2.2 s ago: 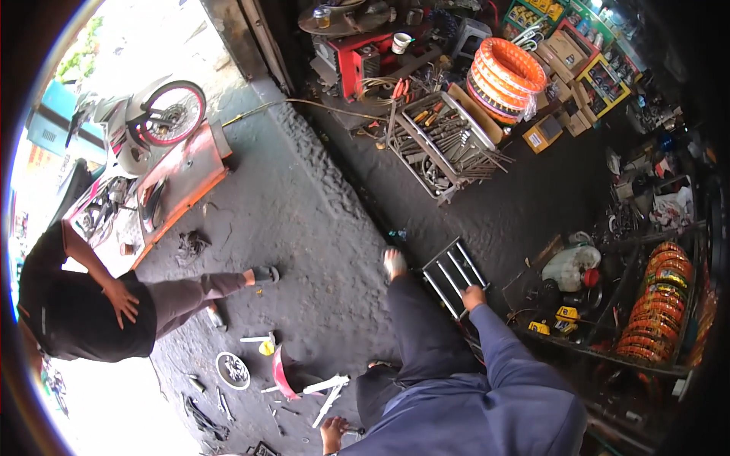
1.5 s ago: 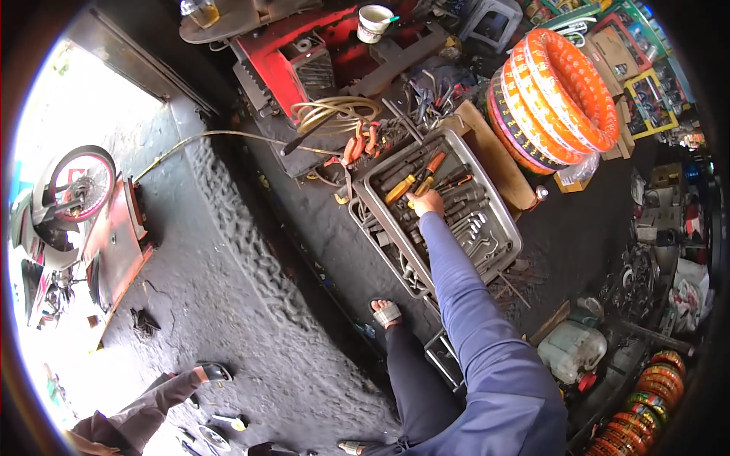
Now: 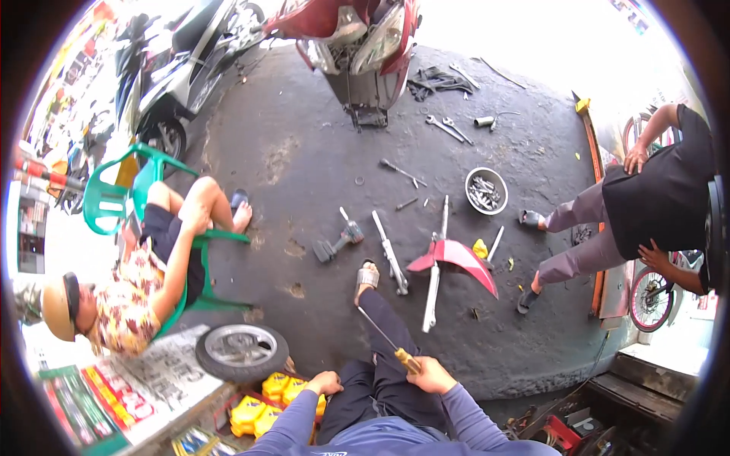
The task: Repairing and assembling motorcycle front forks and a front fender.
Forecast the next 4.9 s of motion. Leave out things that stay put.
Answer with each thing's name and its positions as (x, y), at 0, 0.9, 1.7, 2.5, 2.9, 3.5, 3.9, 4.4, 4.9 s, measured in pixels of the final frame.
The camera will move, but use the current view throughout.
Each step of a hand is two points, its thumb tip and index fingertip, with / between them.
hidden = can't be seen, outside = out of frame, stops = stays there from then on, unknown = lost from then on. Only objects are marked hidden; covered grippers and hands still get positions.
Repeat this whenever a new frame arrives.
yellow-handled screwdriver: (395, 348) (395, 204) (372, 193) (364, 119) (350, 191) (347, 182) (344, 179) (337, 189) (337, 188)
black speedometer cable: hidden (346, 77) (348, 127) (324, 138) (332, 144) stops
round speedometer drive gear: hidden (340, 112) (342, 182) (319, 182) stops
metal cable guide bracket with wire loops: hidden (353, 125) (347, 148) (334, 114) (344, 123) (344, 132) (345, 130) (340, 139) (337, 146)
left hand: (343, 390)/(339, 386) (347, 115)/(344, 115) (340, 177)/(346, 175) (324, 176)/(323, 173) (327, 183)/(323, 178) (324, 182)/(318, 178) stops
right hand: (409, 378)/(410, 369) (383, 219)/(387, 219) (374, 199)/(380, 196) (343, 138)/(352, 137) (354, 198)/(355, 185) (351, 185)/(350, 174) (351, 181)/(349, 172) (346, 200)/(345, 186) (344, 205)/(343, 189)

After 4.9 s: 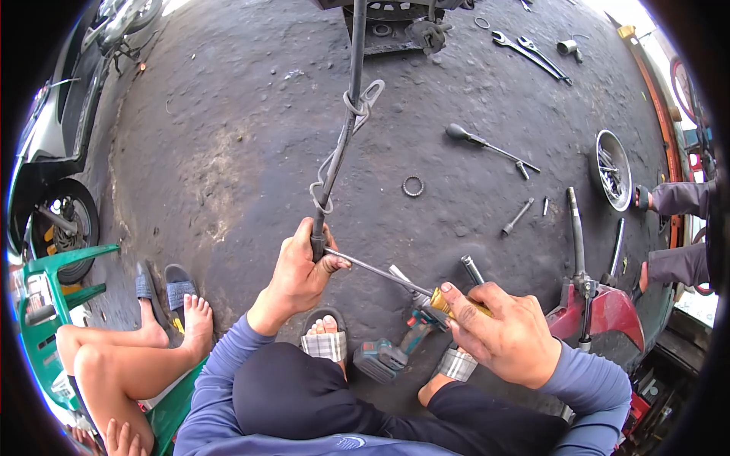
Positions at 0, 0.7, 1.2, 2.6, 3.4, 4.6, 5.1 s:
yellow-handled screwdriver: (430, 295) (460, 291) (416, 303) (406, 307) (417, 321) (401, 322) (397, 311)
black speedometer cable: (350, 120) (287, 125) (285, 140) (290, 110) (273, 115) (235, 136) outside
round speedometer drive gear: (319, 251) (302, 267) (295, 260) (298, 257) (292, 271) (273, 274) (291, 270)
metal cable guide bracket with wire loops: (359, 114) (325, 155) (320, 144) (322, 139) (347, 151) (305, 140) (315, 145)
left hand: (352, 256)/(326, 244) (329, 257)/(308, 242) (329, 269)/(312, 237) (338, 261)/(311, 234) (339, 290)/(315, 252) (330, 280)/(295, 252) (317, 255)/(300, 227)
right hand: (457, 331)/(446, 289) (482, 318)/(467, 282) (457, 340)/(427, 297) (431, 343)/(417, 302) (446, 356)/(435, 317) (424, 353)/(416, 320) (427, 345)/(410, 303)

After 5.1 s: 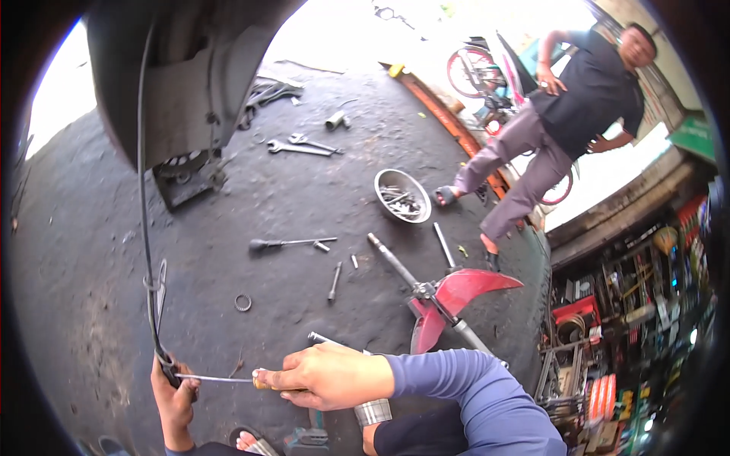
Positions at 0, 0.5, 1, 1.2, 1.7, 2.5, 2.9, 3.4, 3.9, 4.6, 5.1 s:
yellow-handled screwdriver: (253, 380) (248, 374) (249, 380) (250, 382) (387, 390) (407, 430) (414, 431) (423, 433) (381, 371) (330, 307) (454, 327)
black speedometer cable: (143, 199) (145, 183) (131, 208) (122, 211) (137, 142) (140, 110) (140, 110) (151, 121) (247, 169) (237, 187) (185, 171)
round speedometer drive gear: (179, 382) (179, 380) (174, 381) (174, 384) (166, 261) (179, 213) (179, 213) (190, 229) (292, 314) (294, 309) (239, 292)
metal cable guide bracket with wire loops: (160, 294) (164, 300) (156, 297) (157, 299) hidden hidden hidden (167, 210) (241, 255) (237, 254) (195, 244)
left hand: (195, 374)/(175, 358) (186, 366)/(171, 349) (186, 375)/(173, 359) (192, 372)/(177, 363) (156, 252)/(157, 253) (209, 375)/(201, 369) (197, 341)/(194, 327) (165, 192)/(162, 194) (233, 254)/(252, 248) (244, 254)/(244, 242) (196, 232)/(195, 229)
right hand: (289, 393)/(258, 371) (285, 388)/(260, 371) (284, 391)/(259, 375) (283, 391)/(257, 374) (412, 390)/(393, 379) (426, 435)/(416, 429) (432, 438)/(423, 431) (437, 438)/(429, 432) (400, 389)/(393, 367) (344, 334)/(346, 310) (460, 345)/(464, 331)

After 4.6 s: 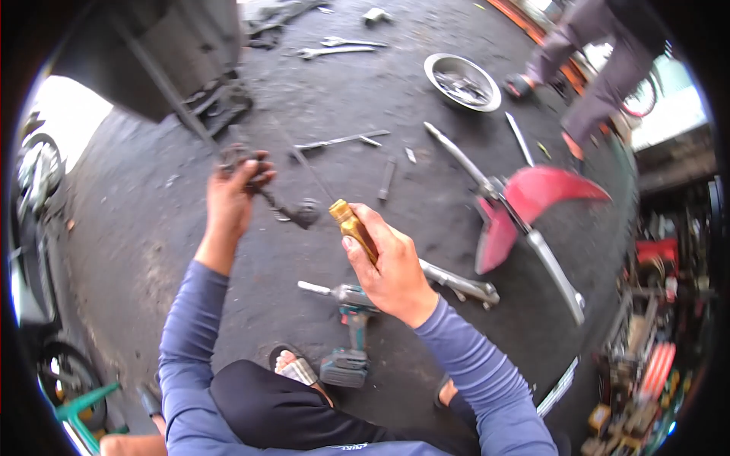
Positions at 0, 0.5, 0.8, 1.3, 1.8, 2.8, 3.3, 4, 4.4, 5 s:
yellow-handled screwdriver: (335, 205) (519, 238) (496, 247) (369, 293) (297, 270) (278, 273) (294, 291) (303, 286) (305, 268) (285, 274)
black speedometer cable: (171, 97) (160, 107) (148, 111) (169, 142) (162, 161) (113, 210) (130, 214) (139, 232) (132, 241) (115, 249)
round speedometer drive gear: (305, 213) (259, 205) (247, 204) (252, 195) (253, 213) (232, 266) (229, 272) (224, 274) (223, 279) (215, 287)
metal cable guide bracket with wire loops: (242, 165) (214, 169) (193, 167) (214, 147) (193, 147) (182, 199) (184, 203) (196, 193) (192, 194) (189, 197)
left hand: (247, 164)/(249, 151) (212, 157)/(211, 156) (197, 153)/(196, 150) (236, 190)/(238, 176) (231, 198)/(225, 186) (219, 249)/(226, 252) (247, 270)/(235, 266) (250, 271)/(237, 272) (251, 281)/(230, 273) (233, 285)/(226, 269)
right hand: (354, 240)/(359, 209) (525, 263)/(532, 245) (507, 271)/(513, 257) (398, 313)/(389, 289) (320, 298)/(316, 269) (312, 307)/(291, 269) (328, 320)/(306, 288) (354, 308)/(316, 279) (364, 287)/(312, 256) (347, 294)/(292, 260)

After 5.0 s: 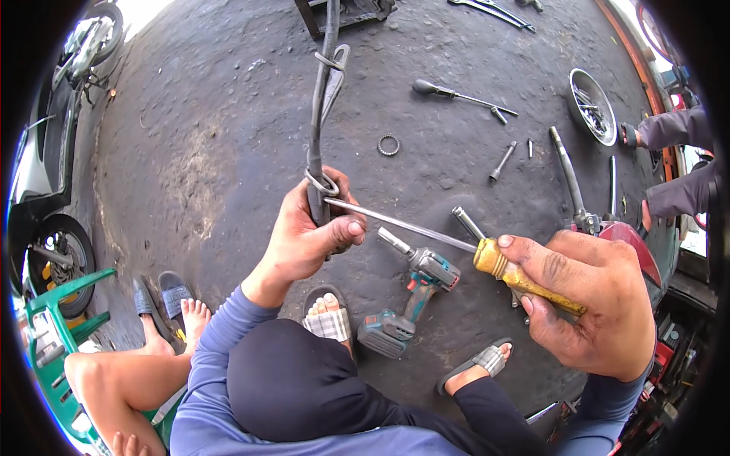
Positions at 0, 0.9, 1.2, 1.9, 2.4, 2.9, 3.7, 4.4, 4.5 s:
yellow-handled screwdriver: (477, 251) (478, 329) (476, 340) (451, 360) (445, 357) (489, 344) (489, 354) (471, 351) (470, 351)
black speedometer cable: (319, 91) (282, 67) (264, 85) (202, 122) (193, 123) (199, 119) (215, 102) (215, 127) (212, 129)
round speedometer drive gear: (323, 214) (269, 317) (265, 311) (251, 338) (250, 337) (256, 342) (272, 352) (278, 342) (277, 341)
metal cable guide bracket with wire loops: (334, 82) (289, 129) (267, 123) (218, 152) (210, 150) (226, 137) (233, 140) (241, 149) (241, 150)
left hand: (360, 223)/(345, 195) (326, 328)/(286, 314) (313, 327)/(275, 304) (300, 342)/(255, 330) (302, 339)/(257, 323) (304, 362)/(255, 327) (326, 375)/(282, 342) (334, 352)/(285, 330) (334, 350)/(285, 328)
right hand: (541, 305)/(509, 245) (550, 376)/(533, 333) (526, 380)/(515, 334) (499, 390)/(494, 356) (484, 386)/(483, 344) (532, 383)/(536, 343) (528, 412)/(543, 381) (515, 394)/(517, 364) (514, 393)/(517, 360)

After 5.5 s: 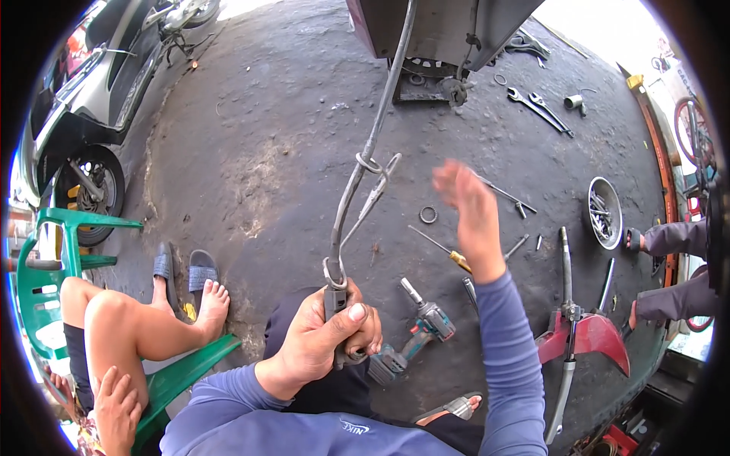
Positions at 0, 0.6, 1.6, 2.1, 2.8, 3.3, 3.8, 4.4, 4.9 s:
black speedometer cable: (371, 146) (412, 89) hidden hidden hidden hidden hidden hidden hidden
round speedometer drive gear: (347, 344) (348, 349) (317, 186) stops
metal cable guide bracket with wire loops: (379, 188) (377, 163) (433, 244) (486, 281) (582, 319) (579, 317) (586, 324) (554, 336) (557, 332)
left hand: (358, 302)/(351, 319) (369, 363)/(366, 367) (320, 155)/(315, 153) (493, 292)/(486, 296) (568, 307)/(575, 304) (567, 305)/(570, 296) (573, 301)/(567, 296) (572, 309)/(572, 304) (569, 295)/(566, 288)
right hand: (459, 177)/(447, 164) outside/(418, 8) (441, 265)/(456, 251) (497, 317)/(504, 313) (579, 354)/(585, 353) (577, 350)/(582, 350) (590, 362)/(575, 367) (555, 364)/(547, 368) (556, 361)/(547, 364)

